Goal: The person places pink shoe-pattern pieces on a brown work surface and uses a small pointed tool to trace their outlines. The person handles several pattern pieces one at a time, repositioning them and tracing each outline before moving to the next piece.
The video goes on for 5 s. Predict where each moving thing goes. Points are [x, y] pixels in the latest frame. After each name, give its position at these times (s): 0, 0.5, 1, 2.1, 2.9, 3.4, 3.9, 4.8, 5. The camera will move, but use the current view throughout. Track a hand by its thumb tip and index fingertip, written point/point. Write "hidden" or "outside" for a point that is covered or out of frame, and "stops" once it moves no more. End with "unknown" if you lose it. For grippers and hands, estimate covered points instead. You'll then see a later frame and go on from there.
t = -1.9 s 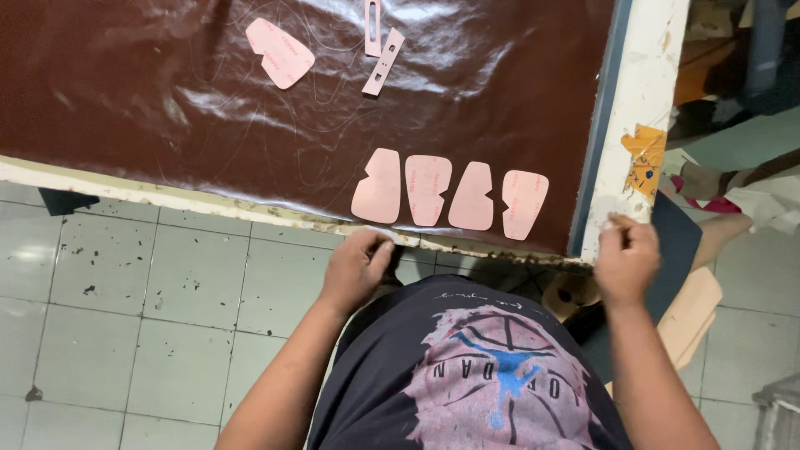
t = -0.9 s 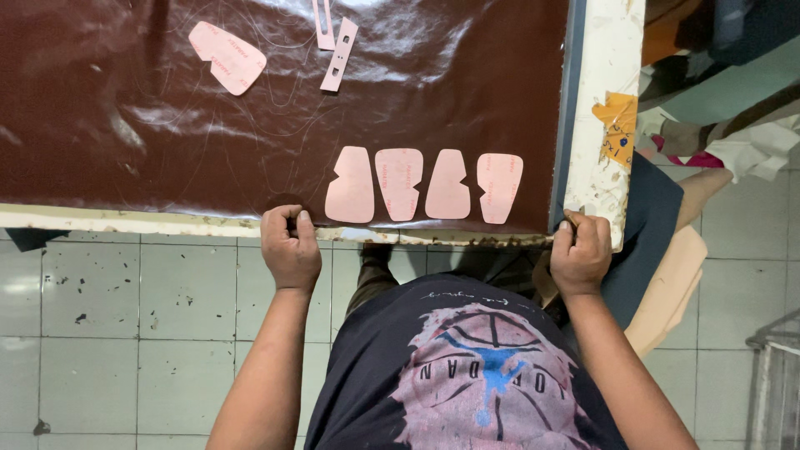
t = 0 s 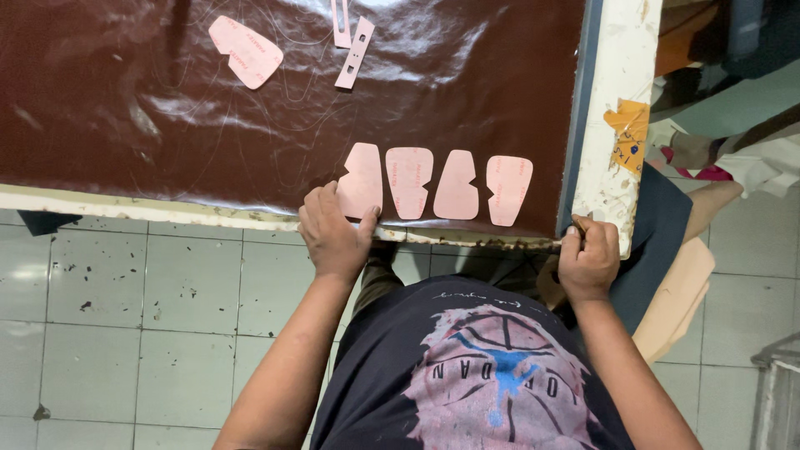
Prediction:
pink notched pattern piece: [361, 181] [383, 199] [564, 205] [570, 178] [574, 179] [566, 183] [563, 185] [556, 189] [551, 182]
small pointed brass tracing tool: [580, 225] [588, 251] hidden [641, 204] hidden hidden hidden [617, 189] [639, 154]
left hand: [370, 212]/[327, 185] [387, 208]/[371, 200] [545, 226]/[556, 179] [586, 204]/[589, 173] [588, 200]/[593, 171] [578, 205]/[582, 176] [572, 207]/[576, 178] [555, 211]/[561, 185] [566, 202]/[562, 180]
right hand: [568, 232]/[571, 220] [581, 244]/[583, 233] [586, 219]/[583, 212] [628, 208]/[629, 190] [618, 206]/[619, 186] [605, 211]/[605, 190] [598, 212]/[599, 192] [616, 194]/[608, 186] [622, 154]/[618, 154]

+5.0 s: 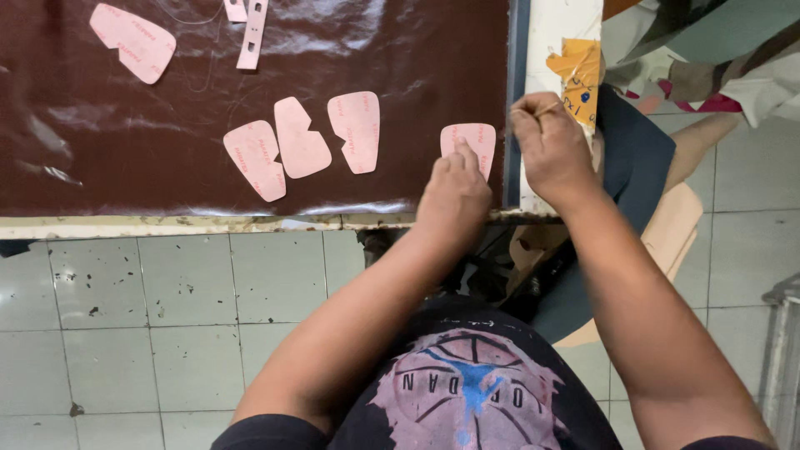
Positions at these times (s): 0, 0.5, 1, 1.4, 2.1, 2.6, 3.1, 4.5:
small pointed brass tracing tool: [540, 111] [470, 100] [501, 152] [490, 200] [463, 199] [458, 183] [432, 169] [404, 137]
left hand: [468, 181]/[462, 153] [470, 165]/[466, 126] [448, 170]/[452, 164] [448, 169]/[458, 152] [442, 167]/[457, 154] [439, 200]/[443, 153] [427, 191]/[432, 118] [461, 210]/[463, 191]
right hand: [517, 114]/[516, 114] [459, 102]/[458, 102] [493, 156]/[493, 149] [482, 203]/[481, 196] [451, 201]/[453, 191] [449, 187]/[447, 179] [425, 175]/[427, 167] [398, 136]/[402, 138]

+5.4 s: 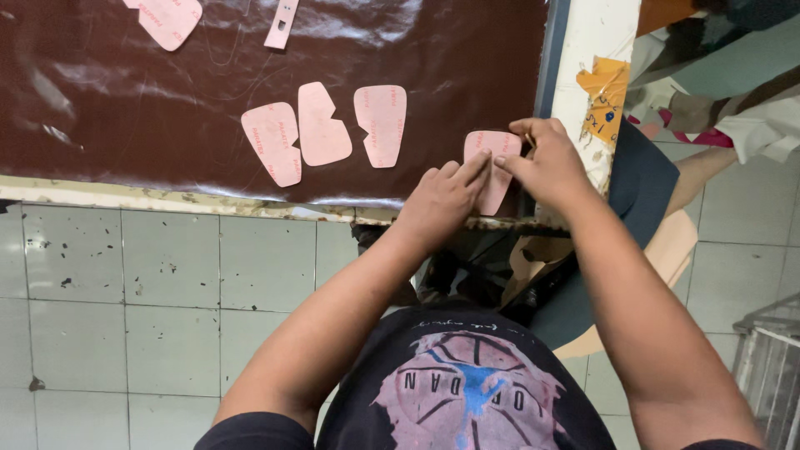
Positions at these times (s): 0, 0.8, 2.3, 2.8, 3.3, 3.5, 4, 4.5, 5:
pink notched pattern piece: [490, 169] [426, 160] [425, 169] [426, 169] [426, 169] [426, 169] [413, 162] stops
small pointed brass tracing tool: [529, 140] hidden hidden hidden hidden hidden [457, 177] [359, 179] [365, 146]
left hand: [467, 202]/[485, 162] [402, 195]/[405, 151] [391, 200]/[402, 164] [389, 201]/[402, 165] [392, 201]/[402, 162] [392, 201]/[403, 162] [414, 197]/[411, 182] [429, 225]/[436, 198] [409, 210]/[402, 176]
right hand: [504, 157]/[516, 131] [455, 199]/[448, 176] [449, 208]/[442, 193] [447, 209]/[440, 195] [448, 210]/[441, 195] [447, 210]/[440, 195] [453, 188]/[460, 177] [352, 185]/[359, 184] [356, 149]/[366, 146]

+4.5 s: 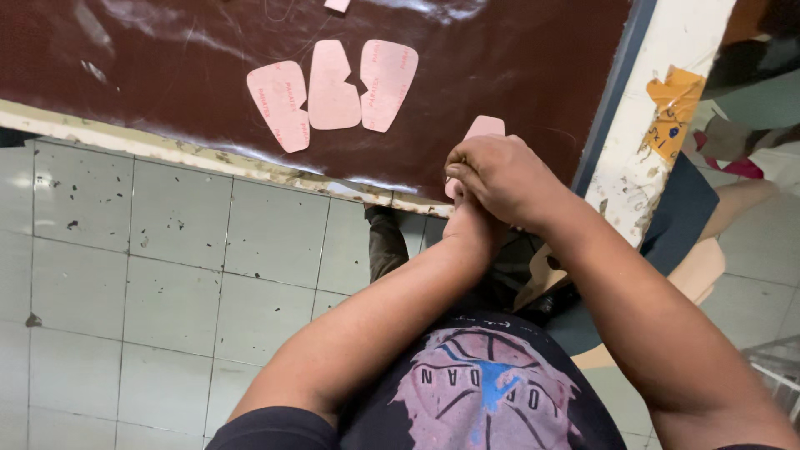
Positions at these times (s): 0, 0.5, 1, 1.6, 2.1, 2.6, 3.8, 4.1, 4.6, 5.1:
small pointed brass tracing tool: [458, 165] [473, 133] [454, 120] [499, 101] [494, 105] [503, 179] [484, 162] [440, 177] [462, 152] [488, 116]
left hand: [491, 219]/[501, 193] [486, 202]/[483, 167] [475, 195]/[471, 152] [464, 178]/[475, 139] [466, 182]/[471, 162] [464, 159]/[465, 156] [480, 189]/[491, 155] [495, 225]/[499, 192] [482, 218]/[486, 194] [479, 188]/[474, 158]
right hand: [451, 169]/[454, 170] [465, 134]/[473, 132] [449, 117]/[456, 115] [499, 96]/[505, 94] [497, 104]/[499, 97] [501, 183]/[505, 178] [481, 171]/[479, 171] [440, 185]/[437, 180] [454, 146]/[456, 147] [490, 112]/[496, 114]

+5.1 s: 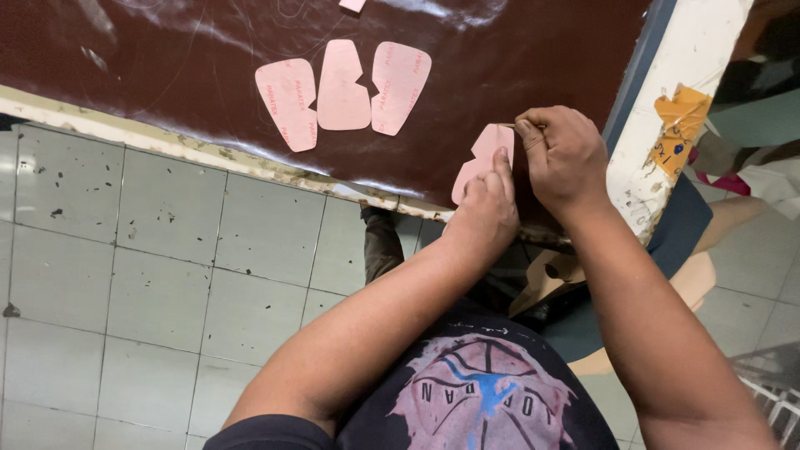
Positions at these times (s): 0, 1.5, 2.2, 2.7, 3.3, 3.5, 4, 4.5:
pink notched pattern piece: [485, 165] [491, 115] [444, 131] [443, 127] [447, 125] [448, 124] [449, 120] [453, 114]
pink notched pattern piece: [288, 101] outside outside stops
pink notched pattern piece: [342, 87] outside outside stops
pink notched pattern piece: [399, 85] outside outside stops
pink strip with two holes: [352, 4] outside outside stops
left hand: [497, 202]/[493, 170] [382, 72]/[394, 31] [433, 174]/[444, 126] [424, 167]/[443, 123] [425, 168]/[444, 122] [426, 169]/[445, 123] [429, 169]/[446, 121] [432, 164]/[451, 118]
right hand: [521, 121]/[527, 123] [506, 161]/[521, 152] [487, 189]/[495, 161] [482, 182]/[494, 155] [487, 180]/[500, 152] [489, 180]/[501, 152] [485, 179]/[493, 154] [455, 191]/[468, 156]

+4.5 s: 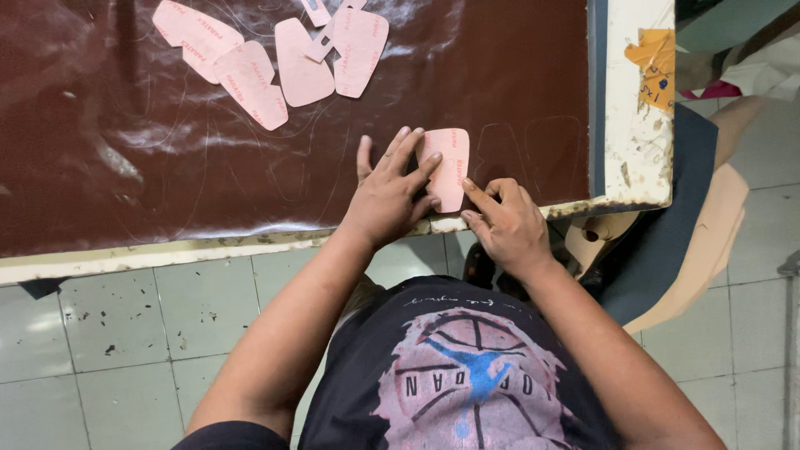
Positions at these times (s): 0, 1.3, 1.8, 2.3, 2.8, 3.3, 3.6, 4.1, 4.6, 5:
small pointed brass tracing tool: hidden [453, 126] [499, 151] [495, 221] [470, 228] [459, 205] [459, 195] [458, 186] [508, 150] [443, 162]
left hand: [435, 203]/[438, 159] [462, 195]/[452, 157] [450, 190]/[452, 170] [447, 185]/[454, 166] [454, 168]/[449, 169] [446, 208]/[454, 169] [449, 210]/[456, 166] [447, 203]/[457, 124] [444, 207]/[451, 170] [486, 218]/[490, 203]
right hand: [464, 219]/[465, 185] [449, 130]/[447, 124] [493, 153]/[496, 147] [488, 224]/[489, 218] [465, 231]/[463, 221] [453, 209]/[455, 203] [451, 199]/[452, 191] [455, 190]/[455, 183] [501, 142]/[502, 146] [436, 170]/[443, 176]

